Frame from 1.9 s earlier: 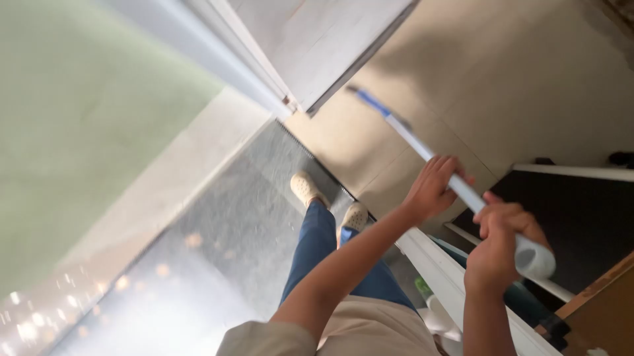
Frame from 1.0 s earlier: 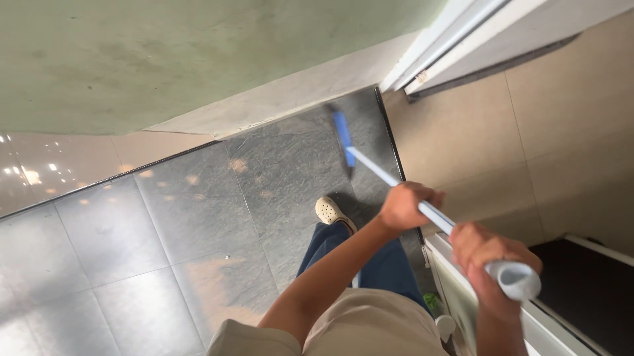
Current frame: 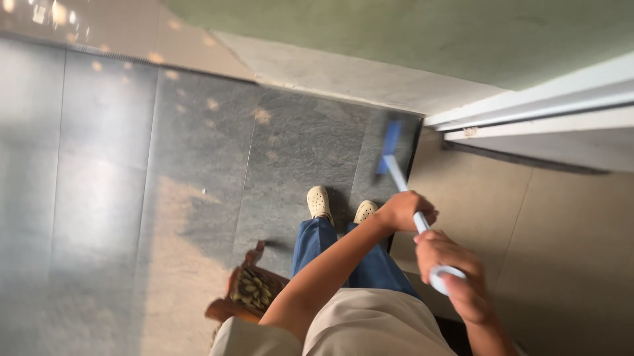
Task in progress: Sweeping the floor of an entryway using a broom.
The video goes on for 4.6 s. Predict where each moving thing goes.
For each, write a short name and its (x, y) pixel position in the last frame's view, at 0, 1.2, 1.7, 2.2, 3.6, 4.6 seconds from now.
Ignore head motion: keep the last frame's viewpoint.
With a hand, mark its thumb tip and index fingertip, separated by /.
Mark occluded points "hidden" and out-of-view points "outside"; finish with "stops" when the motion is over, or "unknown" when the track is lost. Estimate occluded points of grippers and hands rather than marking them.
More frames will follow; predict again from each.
blue broom with pale handle: (398, 178) (350, 178) (174, 140) (195, 141) (312, 230) (357, 323)
left hand: (433, 216)/(425, 216) (390, 204)/(385, 202) (243, 163)/(242, 162) (264, 164)/(263, 162) (292, 191)/(302, 190) (315, 267)/(325, 270)
right hand: (447, 278)/(435, 278) (338, 228)/(349, 234) (197, 178)/(205, 189) (164, 178)/(178, 189) (229, 207)/(247, 189) (305, 290)/(308, 273)

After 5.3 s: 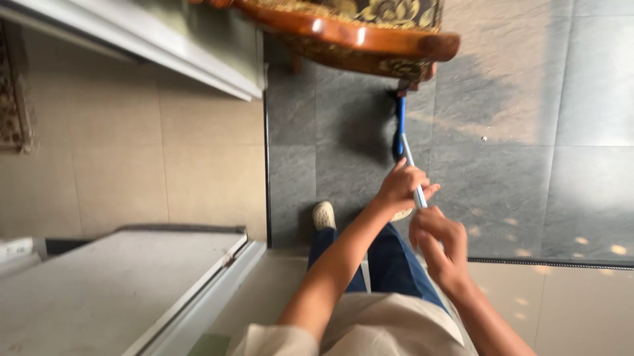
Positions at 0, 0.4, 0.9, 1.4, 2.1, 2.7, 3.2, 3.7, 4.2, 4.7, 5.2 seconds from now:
blue broom with pale handle: (408, 154) (370, 117) (558, 168) (544, 200) outside outside (585, 175) (457, 213) outside outside (584, 222)
left hand: (436, 190)/(420, 193) (389, 154)/(377, 157) (540, 216)/(525, 215) (535, 246)/(525, 245) outside outside/(628, 132) (526, 217)/(531, 217) (495, 186)/(504, 184) (598, 130)/(594, 123) outside outside
right hand: (421, 237)/(423, 243) (428, 189)/(427, 197) (604, 265)/(597, 268) outside outside outside (534, 227)/(537, 234) (399, 255)/(404, 256) (608, 143)/(599, 140) (547, 205)/(544, 184) (509, 195)/(512, 191)

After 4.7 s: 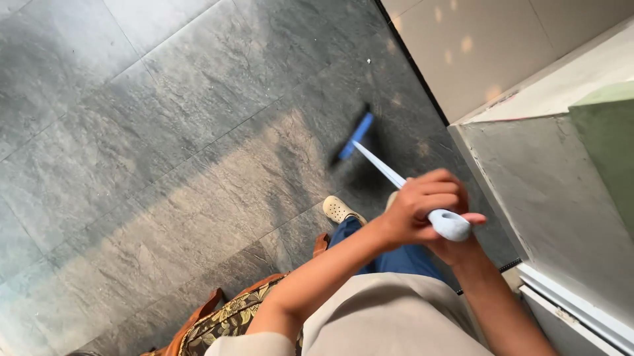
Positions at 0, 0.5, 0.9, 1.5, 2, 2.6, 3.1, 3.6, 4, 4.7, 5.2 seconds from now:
blue broom with pale handle: (384, 170) (407, 155) (324, 57) (413, 101) outside outside outside outside outside (277, 44) (268, 8)
left hand: (478, 230)/(461, 215) (405, 180)/(394, 185) (396, 109)/(384, 108) (419, 71)/(411, 75) outside outside outside outside outside (302, 47)/(308, 49) (290, 16)/(295, 18)
right hand: (413, 194)/(392, 199) (392, 173)/(389, 176) (329, 95)/(330, 102) (397, 124)/(388, 123) outside (322, 10)/(322, 12) outside outside outside outside outside

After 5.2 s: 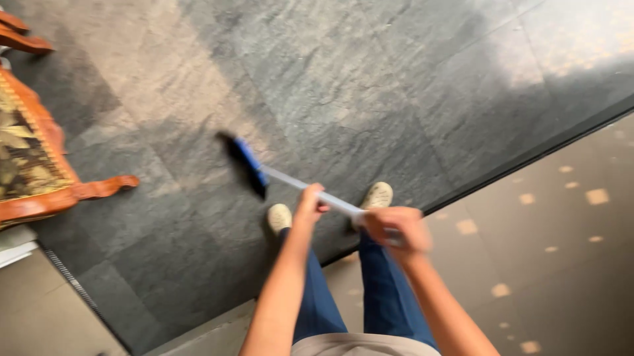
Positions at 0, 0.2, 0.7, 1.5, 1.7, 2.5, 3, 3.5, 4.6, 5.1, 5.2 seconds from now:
blue broom with pale handle: (297, 184) (430, 144) (413, 139) (328, 19) (219, 51) (110, 142) (107, 121) (99, 93) (96, 78) (53, 111) (60, 103)
left hand: (322, 185)/(319, 190) (449, 155)/(448, 167) (431, 150)/(435, 162) (361, 32)/(367, 41) (257, 40)/(268, 45) (140, 128)/(135, 146) (144, 102)/(157, 117) (123, 73)/(133, 95) (139, 74)/(118, 90) (119, 103)/(112, 114) (122, 94)/(100, 109)
right hand: (374, 222)/(382, 222) (554, 244)/(535, 251) outside (425, 74)/(426, 77) (362, 9)/(358, 25) (165, 111)/(161, 104) (162, 88)/(159, 80) (169, 58)/(166, 49) (174, 70)/(180, 62) (98, 82)/(98, 78) (93, 83)/(92, 78)

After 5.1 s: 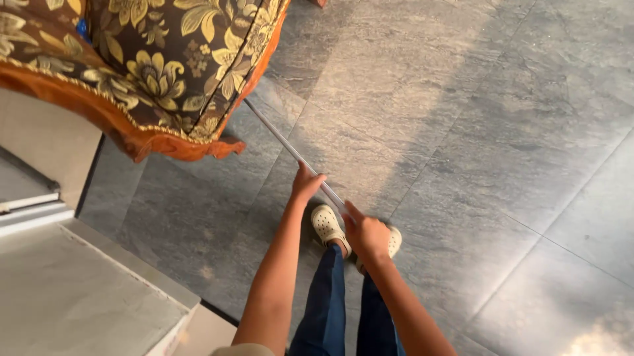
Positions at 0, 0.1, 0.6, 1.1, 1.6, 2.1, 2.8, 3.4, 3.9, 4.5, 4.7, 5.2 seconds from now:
blue broom with pale handle: (283, 141) (293, 135) (319, 116) (339, 146) (329, 162) (360, 204) (595, 336) (460, 339) outside outside (606, 348) (374, 87)
left hand: (323, 174)/(305, 158) (330, 161)/(302, 143) (346, 166)/(319, 142) (369, 186)/(356, 174) (347, 188)/(346, 187) (383, 236)/(391, 236) (554, 332)/(548, 337) (427, 323)/(422, 323) outside outside outside (375, 126)/(378, 127)
right hand: (346, 218)/(347, 203) (339, 198)/(342, 185) (357, 225)/(364, 213) (415, 337)/(419, 306) (396, 277)/(385, 287) unknown

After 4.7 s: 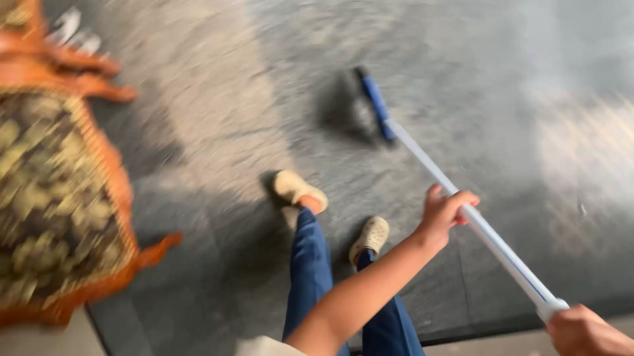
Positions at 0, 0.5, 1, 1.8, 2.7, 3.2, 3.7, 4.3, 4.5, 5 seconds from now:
blue broom with pale handle: (434, 172) (128, 148) (176, 31) outside outside (360, 0) (484, 62) outside (226, 33) outside
left hand: (467, 197)/(462, 197) (198, 154)/(205, 152) (242, 51)/(247, 57) (432, 8)/(436, 19) (523, 0)/(518, 10) (362, 71)/(364, 79) (502, 109)/(496, 120) (384, 43)/(383, 57) (273, 78)/(280, 86) outside
right hand: (584, 337)/(582, 327) (153, 157)/(174, 173) (260, 116)/(258, 126) outside outside outside/(503, 52) outside outside/(571, 17) outside/(353, 4) outside

